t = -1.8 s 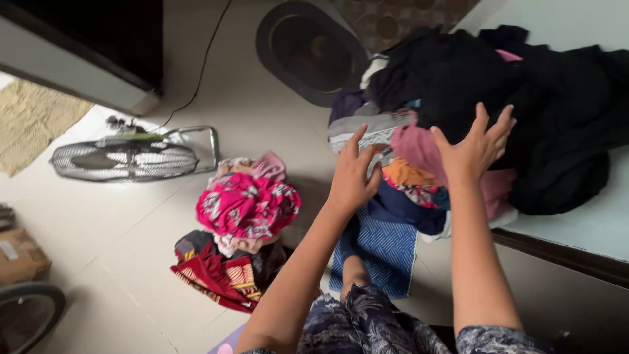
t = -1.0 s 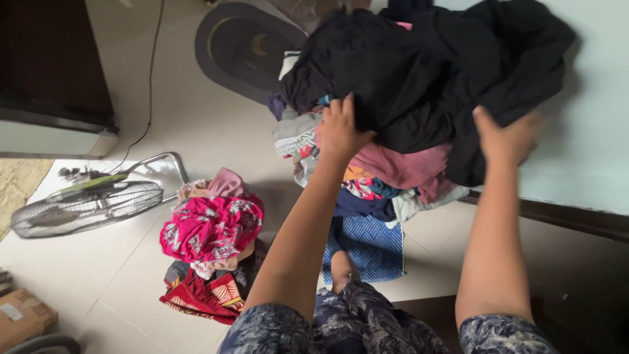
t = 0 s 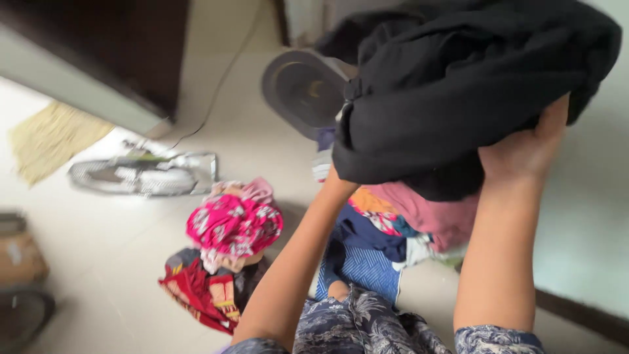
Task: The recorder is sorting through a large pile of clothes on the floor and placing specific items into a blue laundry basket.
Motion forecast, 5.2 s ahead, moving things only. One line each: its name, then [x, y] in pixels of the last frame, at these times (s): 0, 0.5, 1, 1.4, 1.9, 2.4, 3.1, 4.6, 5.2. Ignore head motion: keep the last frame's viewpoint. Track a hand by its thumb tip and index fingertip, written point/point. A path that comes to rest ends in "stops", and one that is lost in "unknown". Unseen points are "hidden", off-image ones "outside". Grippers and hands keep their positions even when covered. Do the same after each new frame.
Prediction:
large black garment: [472, 93] [207, 198] [149, 314] [215, 289] stops
small teal garment: [399, 135] [399, 135] [399, 135] [399, 135] [399, 135] [399, 135] [399, 135] [399, 135] [423, 150]
navy garment with white stripe: [487, 87] [487, 87] [487, 87] [487, 87] [487, 87] [487, 87] [493, 129] [505, 153] [505, 153]
left hand: [377, 155]/[359, 120] [184, 269]/[185, 257] [159, 345]/[169, 341] [210, 340]/[193, 339] [187, 305]/[165, 300] [253, 239]/[235, 215] [406, 202]/[411, 180] [392, 195]/[395, 177] [386, 189]/[388, 171]
right hand: [566, 94]/[534, 53] [217, 182]/[227, 171] [108, 339]/[117, 324] [189, 296]/[183, 280] [192, 282]/[187, 267] [270, 212]/[262, 203] [460, 157]/[483, 129] [442, 168]/[443, 165] [441, 161]/[446, 163]

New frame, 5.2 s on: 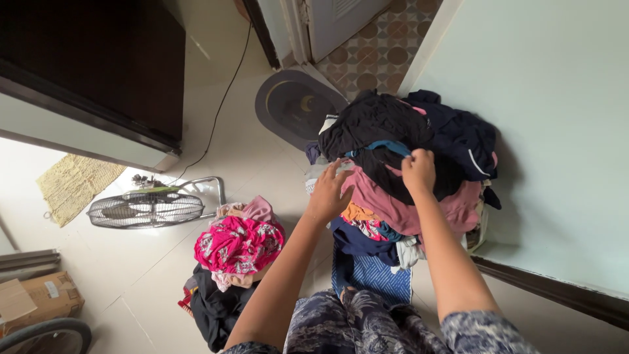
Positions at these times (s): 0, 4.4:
small teal garment: [388, 148] [219, 304]
right hand: [407, 155]/[412, 156] [217, 259]/[217, 256]

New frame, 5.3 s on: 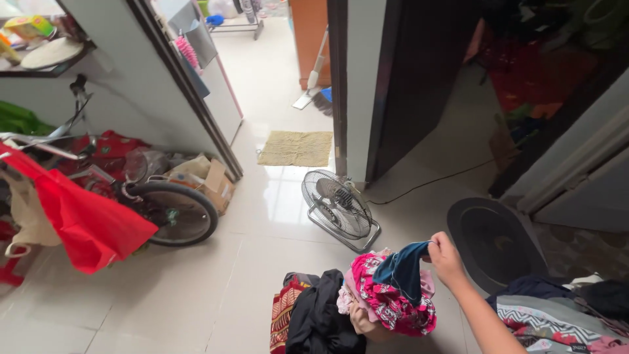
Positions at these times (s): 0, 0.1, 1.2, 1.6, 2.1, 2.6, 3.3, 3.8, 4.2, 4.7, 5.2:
small teal garment: [403, 270] [409, 266] [399, 286] [399, 283] [412, 275] stops
small black garment with green tag: hidden hidden hidden outside outside outside outside [540, 287] [415, 280] [387, 298] [391, 291]
right hand: [430, 241]/[430, 244] [439, 240]/[438, 243] [427, 300]/[426, 289] [458, 287]/[454, 280] outside outside outside [540, 286]/[538, 277] [442, 303]/[447, 276] [471, 316]/[476, 302] [533, 330]/[528, 321]

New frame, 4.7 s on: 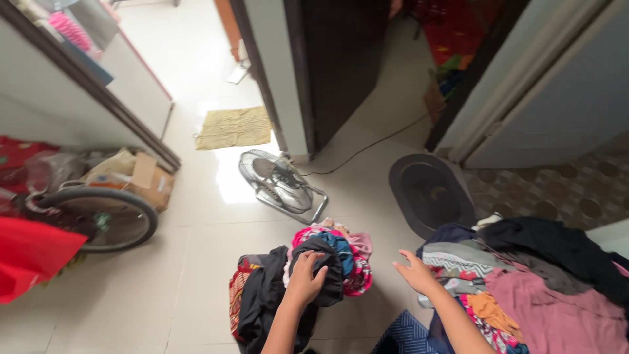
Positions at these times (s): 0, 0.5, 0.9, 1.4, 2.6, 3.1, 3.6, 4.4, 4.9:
dusty pink garment: [550, 315] [550, 315] [550, 315] [550, 315] outside outside outside [432, 248] [355, 218]
crumpled black garment: [550, 246] [550, 246] [550, 246] [582, 242] outside outside outside outside hidden
left hand: [327, 269]/[322, 255] [386, 262]/[386, 247] [414, 265]/[414, 252] [513, 278]/[519, 262] [537, 297]/[540, 283] [546, 296]/[550, 277] [579, 318]/[580, 288] [342, 247]/[344, 225] [333, 250]/[344, 251]
right hand: [394, 264]/[400, 250] [444, 264]/[440, 258] [532, 254]/[546, 240] [577, 273]/[578, 272] outside outside unknown

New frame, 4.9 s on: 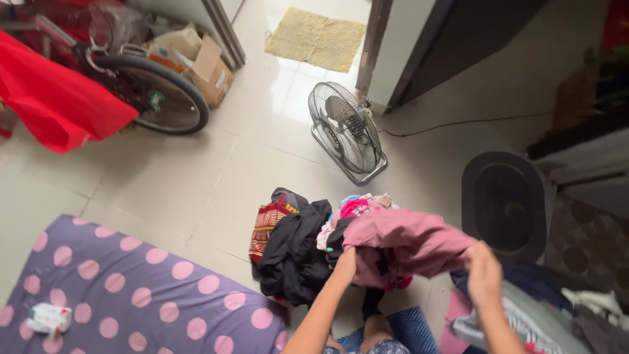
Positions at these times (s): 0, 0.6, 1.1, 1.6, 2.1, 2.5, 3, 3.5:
dusty pink garment: [403, 244] [362, 226] [363, 215] [364, 208] [354, 203] [358, 200] [354, 212] [356, 206]
blue laundry basket with white handle: [359, 221] [359, 221] [359, 221] [359, 221] [354, 218] stops
left hand: [353, 242]/[362, 245] [353, 255]/[341, 239] [346, 255]/[339, 248] [378, 226]/[352, 211] [373, 239]/[354, 214] [373, 239]/[353, 213] [366, 245]/[352, 220] [358, 239]/[349, 215]
right hand: [472, 249]/[466, 261] [379, 246]/[380, 237] [351, 256]/[359, 223] [389, 213]/[390, 222] [338, 190]/[344, 190] [353, 184]/[362, 194] [361, 233]/[364, 220] [370, 243]/[370, 226]

